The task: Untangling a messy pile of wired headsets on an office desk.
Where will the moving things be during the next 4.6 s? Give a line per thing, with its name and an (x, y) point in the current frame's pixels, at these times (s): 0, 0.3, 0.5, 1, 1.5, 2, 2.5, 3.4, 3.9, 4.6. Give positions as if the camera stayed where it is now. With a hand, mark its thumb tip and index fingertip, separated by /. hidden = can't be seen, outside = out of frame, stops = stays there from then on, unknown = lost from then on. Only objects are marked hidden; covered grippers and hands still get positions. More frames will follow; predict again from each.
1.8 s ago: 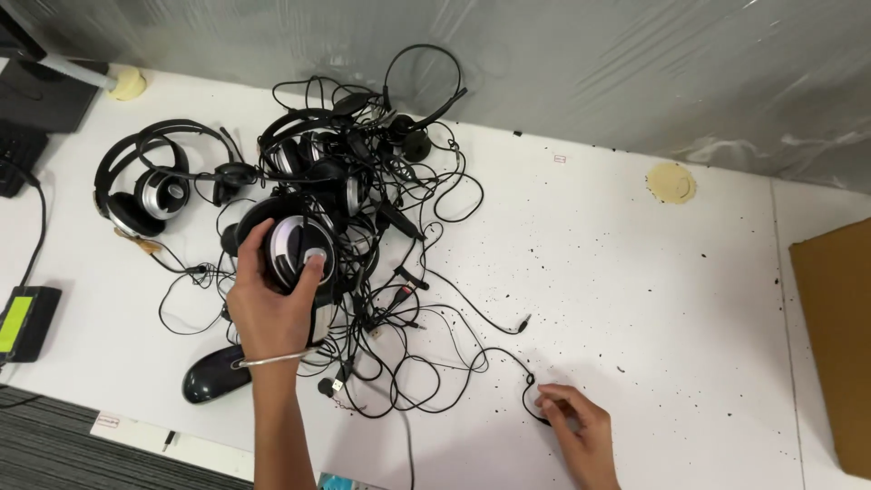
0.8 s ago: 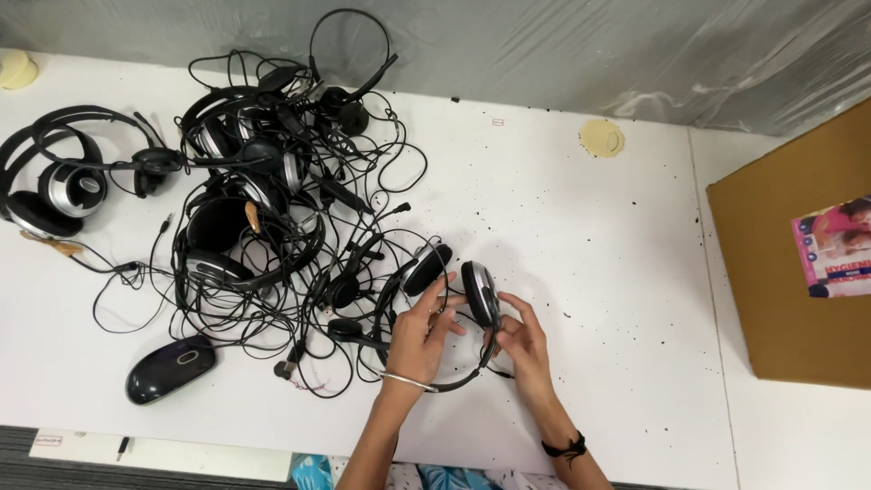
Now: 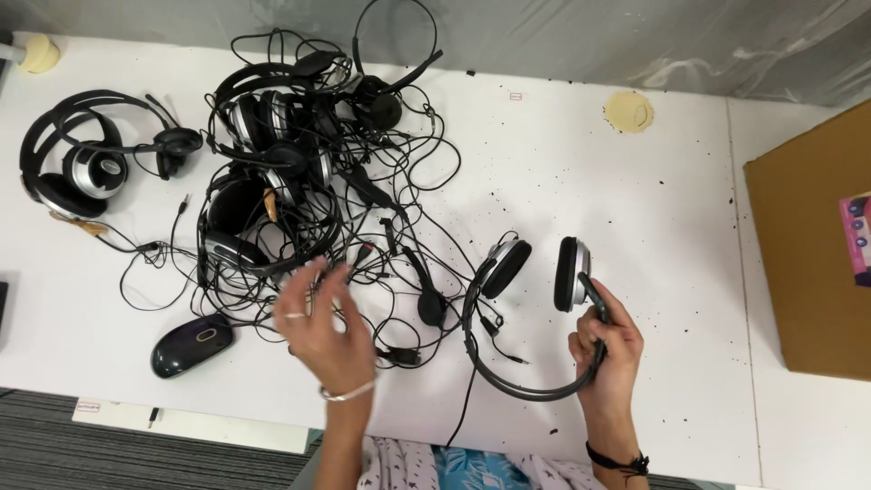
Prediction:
black and silver USB headset: (535, 310) (533, 307) (525, 312) (516, 310) (488, 309) (482, 311) (503, 330) (516, 324) (516, 317) (510, 312)
small black headset with boom mic: (430, 304) (430, 304) (419, 296) (424, 287) (423, 272) (402, 255) (391, 258) (369, 264) (369, 264) (347, 256)
left hand: (340, 285)/(341, 264) (459, 332)/(455, 304) (445, 331)/(446, 323) (463, 316)/(451, 315) (466, 326)/(462, 315) (477, 303)/(472, 290) (462, 255)/(442, 254) (440, 265)/(463, 244) (463, 268)/(478, 258) (415, 232)/(416, 229)
right hand: (592, 323)/(590, 280) (592, 321)/(591, 275) (580, 322)/(578, 279) (570, 315)/(562, 273) (535, 307)/(525, 274) (531, 312)/(519, 280) (549, 319)/(539, 290) (559, 295)/(550, 282) (479, 393)/(490, 361) (530, 381)/(519, 354)

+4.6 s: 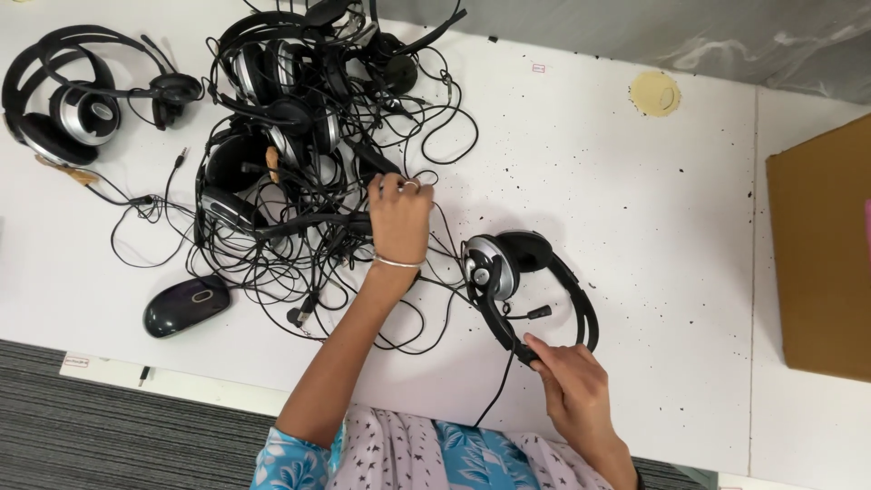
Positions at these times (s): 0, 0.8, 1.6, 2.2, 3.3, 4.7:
black and silver USB headset: (531, 293) (546, 277) (544, 256) (500, 249) stops
small black headset with boom mic: (359, 223) (377, 224) stops
left hand: (426, 203)/(427, 200) (487, 293)/(477, 275) (511, 365)/(513, 374) (451, 225)/(456, 219) (472, 327)/(475, 335) (438, 285)/(423, 254)
right hand: (538, 362)/(530, 335) (527, 346)/(539, 339) (519, 321)/(529, 321) (458, 423)/(455, 418) (578, 302)/(614, 245) (654, 313)/(653, 295)

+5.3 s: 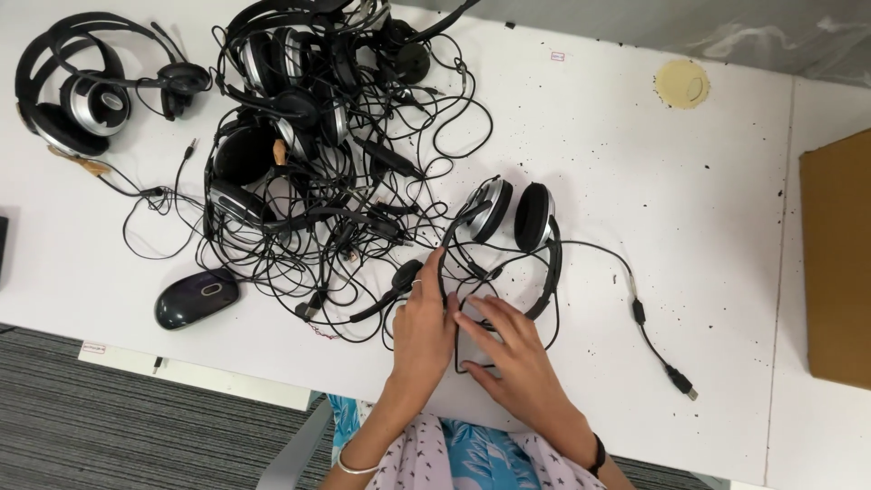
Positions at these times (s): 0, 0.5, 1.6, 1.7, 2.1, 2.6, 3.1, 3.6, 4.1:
black and silver USB headset: (501, 248) (462, 264) (489, 307) (491, 310) (542, 313) (625, 302) (666, 304) (590, 316) (586, 314)
thin black headband with side pad: (381, 302) (381, 302) (381, 302) (381, 302) (381, 302) (357, 298) (343, 306) stops
left hand: (455, 297)/(434, 249) (404, 274)/(397, 238) (497, 355)/(487, 348) (504, 359)/(500, 349) (484, 310)/(484, 279) (464, 329)/(434, 324) (301, 264)/(287, 295) (524, 302)/(522, 262) (499, 289)/(501, 276)
right hand: (466, 365)/(461, 316) (565, 348)/(560, 342) (476, 406)/(497, 318) (484, 400)/(515, 310) (602, 367)/(595, 311) (688, 346)/(694, 314) (719, 351)/(741, 321) (656, 381)/(665, 329) (652, 372)/(662, 324)

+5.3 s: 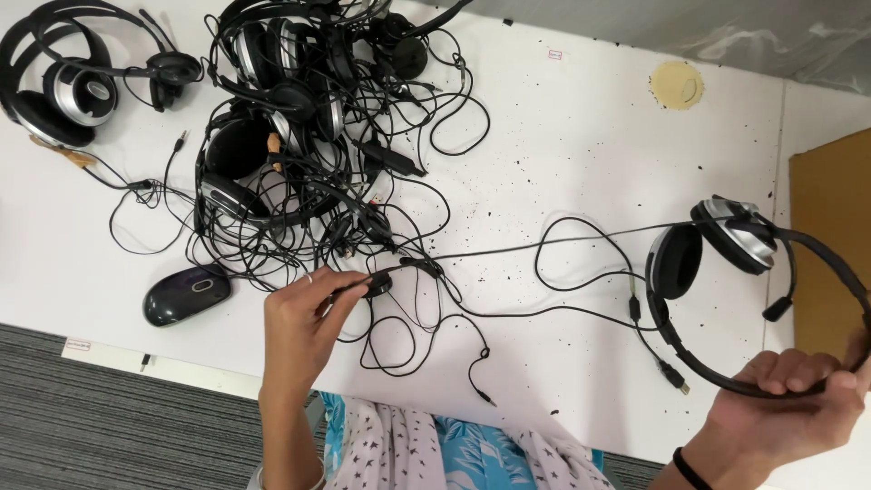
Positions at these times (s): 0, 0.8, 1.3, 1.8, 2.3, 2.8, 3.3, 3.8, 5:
black and silver USB headset: (755, 293) (537, 315) (543, 277) (475, 203) (448, 202) (486, 220) (468, 213) (407, 198) (477, 232)
left hand: (366, 287)/(367, 271) (497, 375)/(529, 247) (492, 361)/(567, 290) (464, 225)/(495, 205) (426, 212)/(461, 194) (485, 247)/(508, 220) (476, 244)/(493, 216) (410, 225)/(428, 195) (496, 292)/(511, 248)
right hand: (844, 369)/(854, 338) (563, 360)/(556, 303) (558, 249)/(569, 168) (511, 287)/(503, 257) (588, 289)/(573, 272) (549, 303)/(568, 268) (614, 319)/(612, 335) (757, 356)/(731, 391) (556, 293)/(552, 254)

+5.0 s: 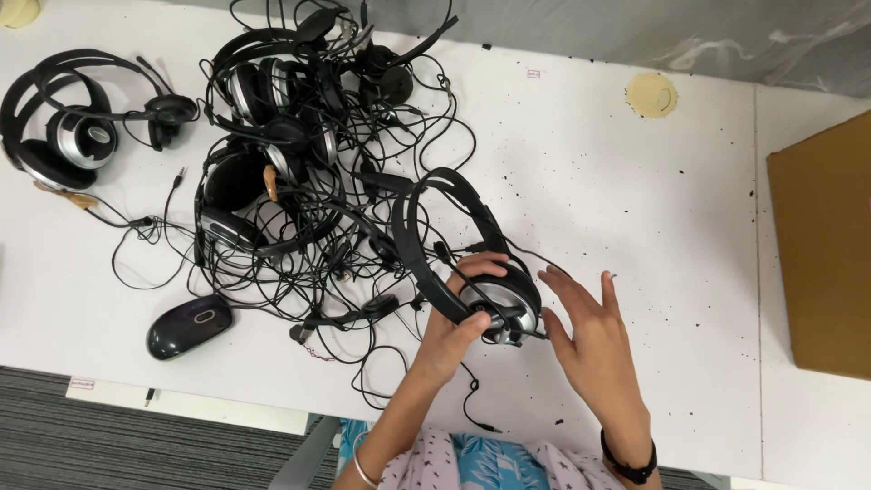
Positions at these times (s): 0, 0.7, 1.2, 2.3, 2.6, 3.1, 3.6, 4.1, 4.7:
black and silver USB headset: (467, 261) (496, 282) (473, 275) (436, 259) (441, 257) (482, 278) (463, 265) (435, 239) (466, 249)
left hand: (488, 319)/(500, 274) (513, 344)/(526, 300) (486, 322)/(503, 289) (445, 303)/(463, 271) (448, 300)/(467, 267) (496, 344)/(506, 313) (435, 303)/(476, 287) (437, 278)/(464, 248) (502, 311)/(506, 297)
right hand: (549, 314)/(542, 275) (534, 254)/(520, 234) (518, 248)/(514, 234) (658, 287)/(648, 250) (503, 337)/(506, 294) (568, 290)/(565, 293) (539, 271)/(540, 280) (478, 349)/(473, 336) (502, 322)/(507, 311)

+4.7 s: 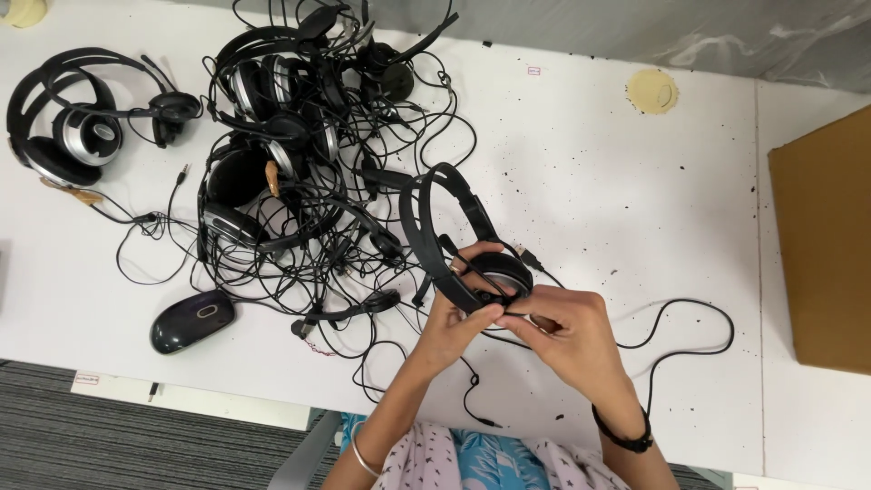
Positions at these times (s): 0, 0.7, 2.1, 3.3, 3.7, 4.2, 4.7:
black and silver USB headset: (465, 248) (471, 260) (418, 227) (451, 246) (476, 259) (436, 243) (423, 229)
left hand: (501, 309)/(505, 295) (482, 302)/(485, 304) (420, 255)/(438, 220) (507, 310)/(497, 293) (529, 333)/(512, 309) (506, 313)/(494, 301) (495, 285)/(481, 273)
right hand: (501, 320)/(507, 310) (503, 288)/(534, 273) (466, 305)/(467, 310) (537, 322)/(539, 316) (520, 306)/(523, 296) (564, 259)/(558, 257) (655, 280)/(606, 279)

